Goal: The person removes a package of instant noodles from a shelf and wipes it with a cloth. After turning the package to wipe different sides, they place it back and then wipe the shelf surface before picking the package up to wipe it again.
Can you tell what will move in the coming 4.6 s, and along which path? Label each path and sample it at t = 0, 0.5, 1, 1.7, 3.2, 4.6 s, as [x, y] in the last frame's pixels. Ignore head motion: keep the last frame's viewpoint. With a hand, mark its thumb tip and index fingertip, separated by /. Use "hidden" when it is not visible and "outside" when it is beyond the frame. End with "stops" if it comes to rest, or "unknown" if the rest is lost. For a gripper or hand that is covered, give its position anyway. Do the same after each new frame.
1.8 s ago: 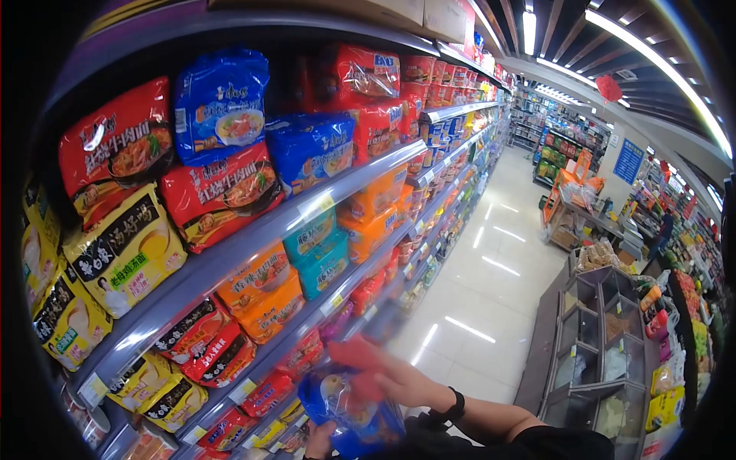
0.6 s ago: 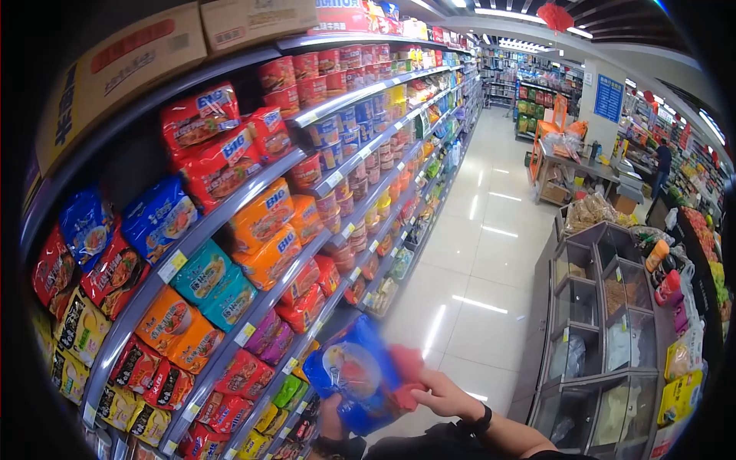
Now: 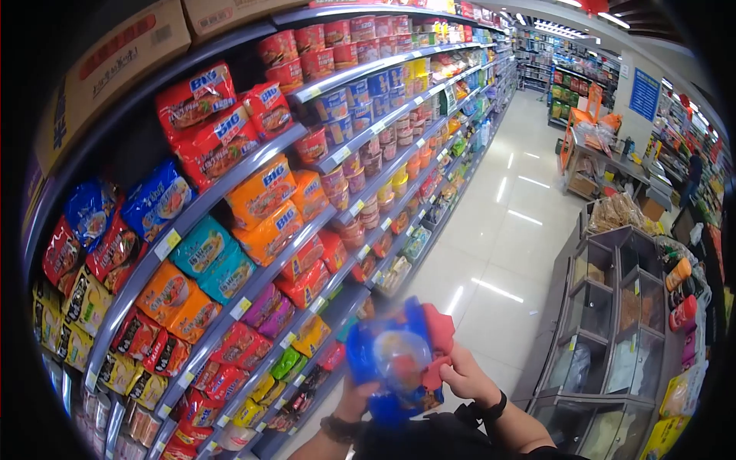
blue instant noodle multipack: [391, 363] [417, 379] [405, 362] [405, 360] [417, 379] [402, 327]
red cloth: [437, 343] [462, 348] [459, 346] [459, 356] [449, 335] [463, 367]
left hand: [375, 385]/[375, 355] [399, 397]/[397, 360] [389, 391]/[381, 357] [408, 394]/[356, 345] [422, 410]/[351, 353] [404, 365]/[392, 347]
right hand: [436, 369]/[427, 342] [459, 373]/[448, 345] [462, 362]/[447, 351] [462, 371]/[455, 356] [475, 365]/[438, 339] [436, 379]/[438, 360]

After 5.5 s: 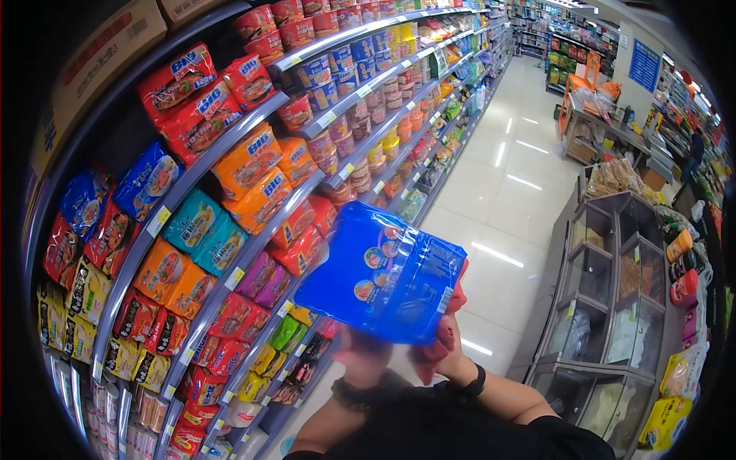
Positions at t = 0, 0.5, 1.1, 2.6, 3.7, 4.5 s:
blue instant noodle multipack: [382, 276] [347, 288] [381, 322] [388, 330] [409, 344] [402, 344]
red cloth: [446, 322] [426, 314] [435, 297] [433, 311] [455, 294] [443, 295]
left hand: [335, 357]/[358, 293] [302, 331]/[338, 292] [364, 360]/[357, 319] [345, 329]/[371, 304] [370, 325]/[399, 302] [367, 331]/[392, 308]
right hand: [434, 327]/[418, 303] [447, 297]/[431, 284] [446, 316]/[425, 324] [429, 328]/[444, 292] [460, 318]/[462, 284] [447, 324]/[449, 297]

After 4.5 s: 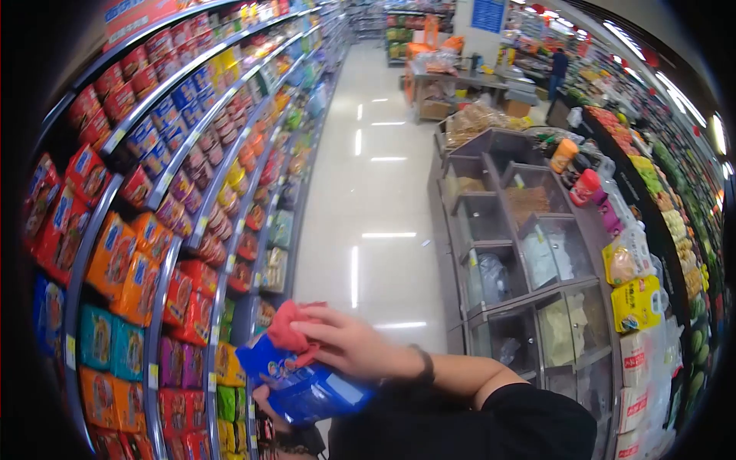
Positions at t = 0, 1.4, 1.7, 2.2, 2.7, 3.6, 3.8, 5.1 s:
blue instant noodle multipack: [301, 379] [281, 391] [273, 387] [289, 397] [249, 386] [302, 412] [296, 403] [267, 364]
red cloth: [296, 328] [303, 389] [317, 403] [272, 338] [323, 369] [285, 383] [295, 372] [293, 322]
left hand: [262, 382]/[276, 350] [241, 400]/[255, 359] [232, 399]/[251, 357] [236, 400]/[262, 352] [231, 424]/[233, 381] [325, 425]/[272, 374] [316, 427]/[255, 385] [264, 402]/[248, 371]
right hand: [317, 352]/[300, 328] [332, 401]/[305, 406] [350, 416]/[331, 422] [304, 354]/[280, 342] [330, 362]/[318, 359] [317, 410]/[277, 378] [321, 390]/[288, 362] [300, 343]/[281, 325]

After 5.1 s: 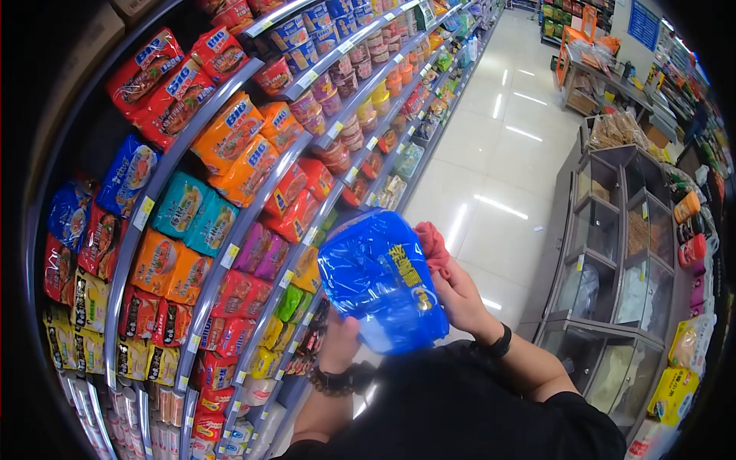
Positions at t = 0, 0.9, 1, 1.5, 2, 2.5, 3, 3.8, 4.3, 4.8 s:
blue instant noodle multipack: [382, 282] [379, 271] [380, 273] [379, 283] [281, 250] [250, 232] [179, 268] [98, 111] [98, 126] [97, 136]
red cloth: [432, 248] [437, 254] [434, 260] [425, 210] hidden hidden hidden [237, 193] stops
left hand: [357, 319]/[351, 282] [386, 308]/[334, 260] [396, 309]/[332, 261] [342, 329]/[317, 263] [260, 298]/[222, 251] [216, 287]/[171, 249] [199, 264]/[171, 256] [93, 168]/[84, 126] [98, 159]/[88, 125] [98, 157]/[89, 130]
right hand: [431, 272]/[417, 247] [440, 269]/[430, 255] [435, 276]/[427, 255] [430, 232]/[413, 214] [317, 268]/[308, 247] [260, 234]/[245, 252] [203, 252]/[186, 232] [243, 201]/[231, 197] [243, 196]/[232, 192] [244, 194]/[237, 189]

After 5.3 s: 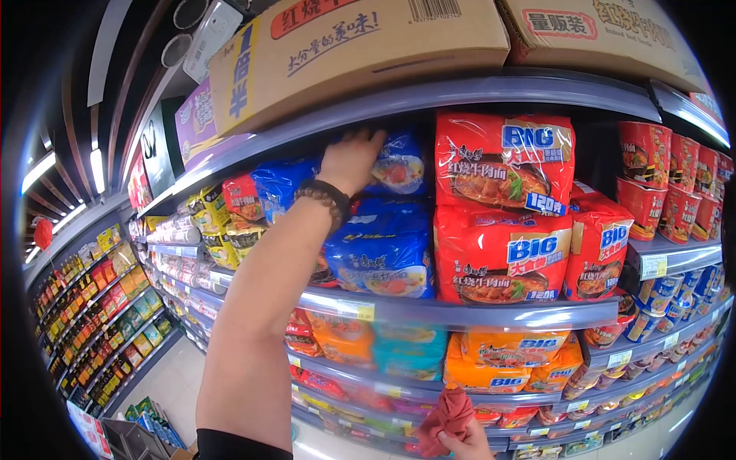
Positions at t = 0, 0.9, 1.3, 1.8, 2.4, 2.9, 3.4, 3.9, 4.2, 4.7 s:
red cloth: [446, 422] [446, 419] [424, 423] [425, 429] [413, 429] [412, 428] [419, 426] [390, 416] [355, 407] [337, 411]
blue instant noodle multipack: [284, 186] [306, 187] [297, 193] [291, 188] [253, 209] [280, 214] [319, 203] [281, 196] stops
left hand: [371, 178]/[379, 136] [330, 197]/[326, 171] [293, 207]/[235, 176] [299, 201]/[239, 172] [257, 238]/[189, 207] [255, 263]/[205, 211] [281, 234]/[256, 191] [276, 208]/[230, 185] [290, 203]/[239, 175] [287, 209]/[237, 182]
right hand: [440, 433]/[445, 420] [440, 431]/[447, 422] [422, 435]/[425, 421] [423, 440]/[425, 432] [409, 443]/[412, 432] [410, 442]/[412, 425] [418, 436]/[417, 418] [387, 426]/[390, 408] [351, 419]/[354, 400] [328, 419]/[338, 406]

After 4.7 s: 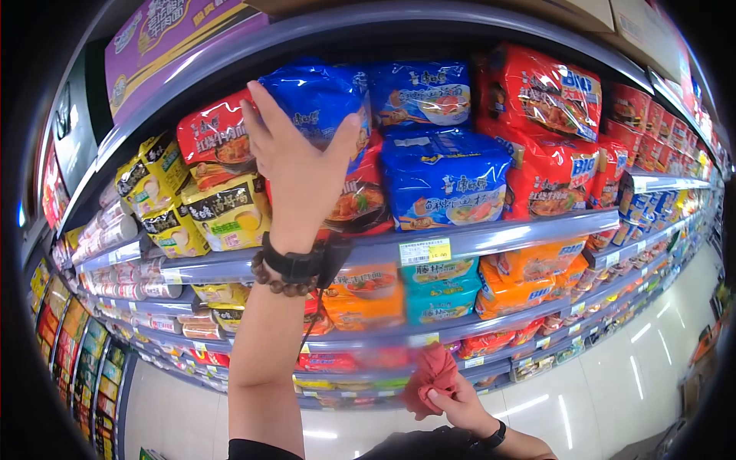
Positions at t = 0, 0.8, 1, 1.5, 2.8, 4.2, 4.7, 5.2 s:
red cloth: [431, 381] [460, 402] [449, 403] [443, 404] [382, 426] [241, 453] outside [226, 459]
blue instant noodle multipack: [445, 179] [453, 173] [453, 176] [473, 215] [430, 449] [259, 454] outside [234, 458]
left hand: [354, 122]/[251, 86] [458, 225]/[465, 176] [457, 240]/[470, 197] [460, 263]/[515, 222] outside/[368, 443] [225, 435]/[252, 437] [236, 443]/[263, 446] [206, 438]/[224, 439]
right hand: [430, 394]/[424, 376] [452, 417]/[455, 393] [445, 419]/[446, 396] [439, 416]/[438, 395] [450, 423]/[429, 431] outside/[245, 445] outside/[265, 445] outside/[221, 444]

